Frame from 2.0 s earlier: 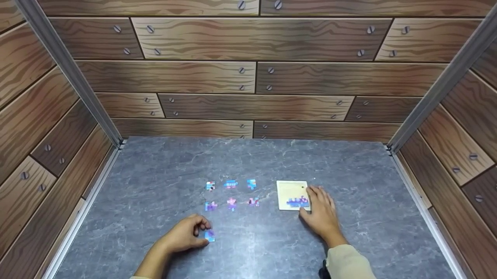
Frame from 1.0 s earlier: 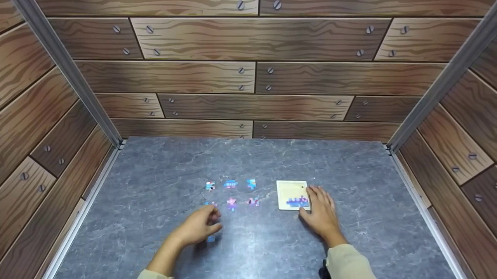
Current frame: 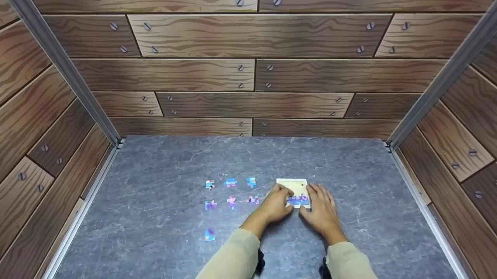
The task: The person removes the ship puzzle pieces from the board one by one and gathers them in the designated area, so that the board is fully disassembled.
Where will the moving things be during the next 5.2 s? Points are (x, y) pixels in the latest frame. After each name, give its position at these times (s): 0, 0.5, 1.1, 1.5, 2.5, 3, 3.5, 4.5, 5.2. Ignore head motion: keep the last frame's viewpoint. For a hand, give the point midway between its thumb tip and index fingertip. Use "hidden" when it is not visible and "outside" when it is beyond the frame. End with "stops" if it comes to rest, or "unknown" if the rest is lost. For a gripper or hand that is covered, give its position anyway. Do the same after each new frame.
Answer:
wide blue and purple puzzle piece: (294, 200) (293, 201) (294, 201) (294, 201) (292, 203) (278, 205) (239, 210) (233, 231) (233, 232)
left hand: (298, 201) (296, 204) (297, 203) (298, 203) (295, 204) (283, 206) (246, 211) (240, 233) (239, 234)

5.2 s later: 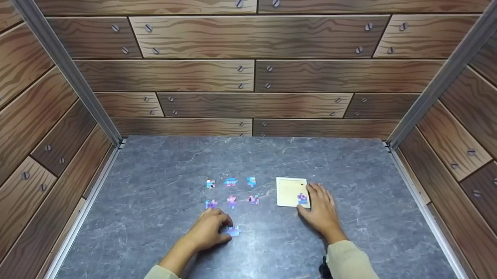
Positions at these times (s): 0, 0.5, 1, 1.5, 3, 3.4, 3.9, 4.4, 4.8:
left hand: (239, 233) (260, 210) (296, 194) (301, 197) (306, 196) (302, 196) stops

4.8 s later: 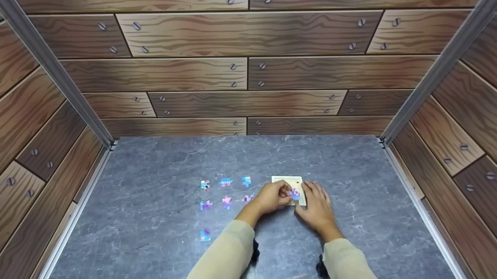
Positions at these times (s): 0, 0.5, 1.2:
blue and pink corner puzzle piece: (294, 195) (275, 201) (250, 227)
left hand: (298, 197) (278, 206) (255, 230)

